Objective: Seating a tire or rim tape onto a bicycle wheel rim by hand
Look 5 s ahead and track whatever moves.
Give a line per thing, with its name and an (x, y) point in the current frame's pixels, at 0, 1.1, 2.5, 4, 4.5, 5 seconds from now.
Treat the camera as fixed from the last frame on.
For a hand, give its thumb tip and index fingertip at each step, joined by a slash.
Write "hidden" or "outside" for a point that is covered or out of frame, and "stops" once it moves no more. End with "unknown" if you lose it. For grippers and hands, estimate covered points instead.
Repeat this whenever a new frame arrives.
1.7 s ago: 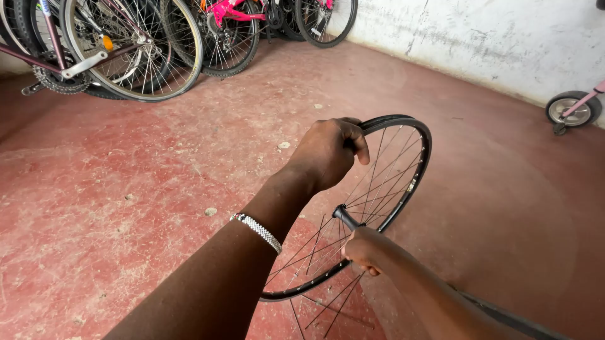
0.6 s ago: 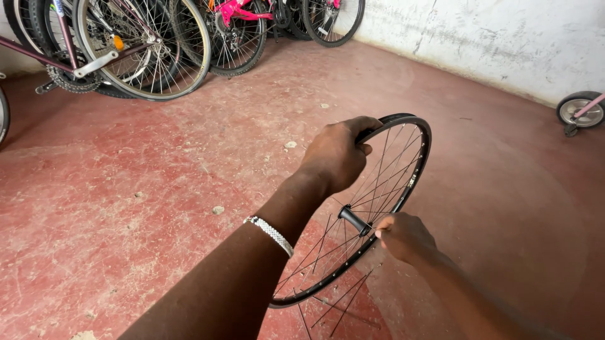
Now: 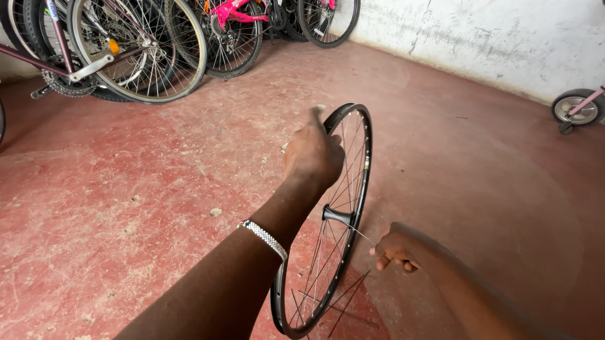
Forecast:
black spoked bicycle wheel: (328, 217) (349, 215) (333, 217) (329, 225) (327, 231) (328, 234)
round metal spoke wrench: hidden hidden (388, 221) (356, 210) (364, 208) (362, 201)
left hand: (339, 140)/(326, 121) (265, 130)/(280, 145) (328, 131)/(312, 161) (327, 144)/(322, 151) (331, 151)/(328, 155) (339, 152)/(340, 153)
right hand: (375, 252)/(382, 248) (369, 234)/(379, 226) (367, 217)/(368, 212) (352, 213)/(352, 203) (363, 207)/(358, 199) (365, 206)/(368, 196)

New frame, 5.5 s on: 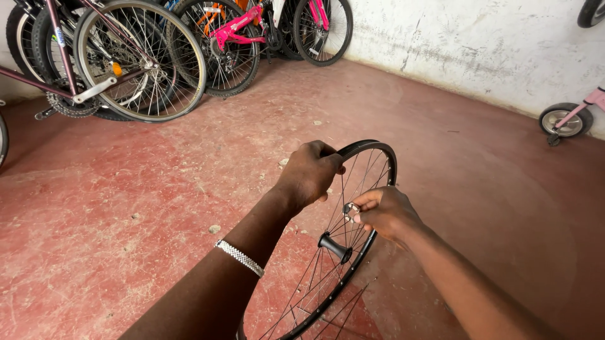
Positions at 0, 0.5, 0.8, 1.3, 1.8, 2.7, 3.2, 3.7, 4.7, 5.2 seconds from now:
round metal spoke wrench: (352, 212) (349, 211) (348, 211) (343, 201) (354, 180) (353, 181) hidden hidden (352, 181) (351, 177)
left hand: (338, 168)/(339, 168) (340, 170)/(342, 168) (340, 169)/(341, 168) (339, 169)/(340, 165) (348, 170)/(349, 165) (342, 187)/(351, 173) (337, 184)/(324, 180) (347, 185)/(336, 168) (345, 192)/(346, 172) (344, 175)/(332, 161)
right hand: (356, 220)/(353, 208) (356, 214)/(351, 204) (353, 216)/(350, 204) (348, 205)/(345, 194) (355, 178)/(353, 166) (351, 183)/(355, 187) (344, 174)/(337, 181) (343, 181)/(351, 185) (354, 180)/(351, 187) (352, 180)/(344, 190)

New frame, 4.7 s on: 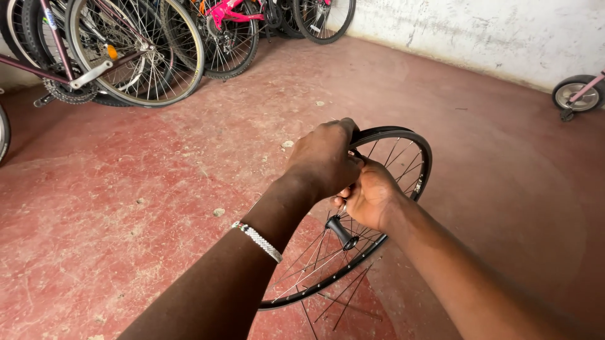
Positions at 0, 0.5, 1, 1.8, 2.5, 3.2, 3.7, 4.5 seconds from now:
left hand: (350, 167)/(351, 148) (349, 149)/(337, 136) (347, 159)/(347, 143) (344, 159)/(340, 144) (347, 158)/(348, 143) (350, 156)/(344, 142) (348, 154)/(353, 139) (346, 160)/(349, 145)
right hand: (360, 157)/(357, 163) (357, 156)/(349, 166) (365, 147)/(351, 159) (364, 144)/(347, 161) (356, 151)/(357, 163) (364, 143)/(350, 161) (356, 154)/(356, 162) (357, 150)/(360, 162)

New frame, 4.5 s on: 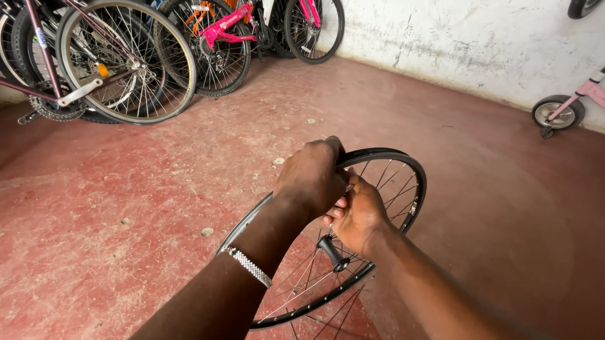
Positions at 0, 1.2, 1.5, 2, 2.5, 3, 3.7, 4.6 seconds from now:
round metal spoke wrench: (345, 176) hidden hidden (345, 173) (347, 194) (349, 199) (356, 192) (357, 195)
left hand: (335, 185)/(338, 169) (337, 182)/(332, 174) (345, 185)/(347, 170) (333, 180)/(333, 171) (346, 166)/(344, 158) (351, 167)/(348, 162) (344, 164)/(346, 163) (349, 166)/(349, 165)
right hand: (346, 173)/(349, 185) (354, 164)/(343, 182) (344, 172)/(348, 188) (358, 158)/(352, 175) (355, 160)/(348, 179) (351, 182)/(349, 189) (345, 175)/(348, 165) (348, 174)/(345, 169)

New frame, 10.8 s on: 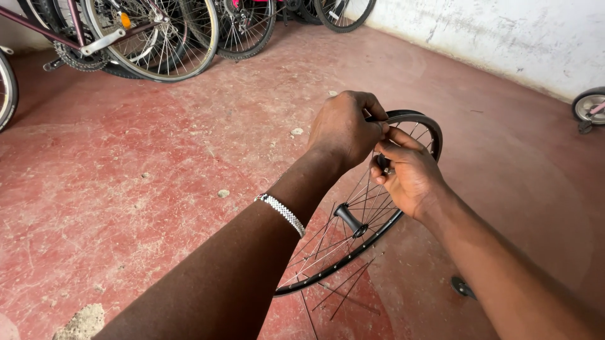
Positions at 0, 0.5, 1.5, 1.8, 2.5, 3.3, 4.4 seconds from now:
round metal spoke wrench: (384, 165) (385, 162) hidden hidden (397, 153) (393, 153) (385, 221)
left hand: (382, 131)/(385, 126) (386, 128)/(385, 124) (377, 130)/(382, 125) (374, 128)/(378, 123) (367, 122)/(383, 123) (363, 121)/(374, 116) (377, 126)/(382, 129)
right hand: (378, 142)/(375, 132) (380, 139)/(378, 130) (369, 158)/(359, 167) (376, 159)/(373, 153) (393, 107)/(388, 128) (389, 109)/(388, 127) (364, 210)/(367, 220)

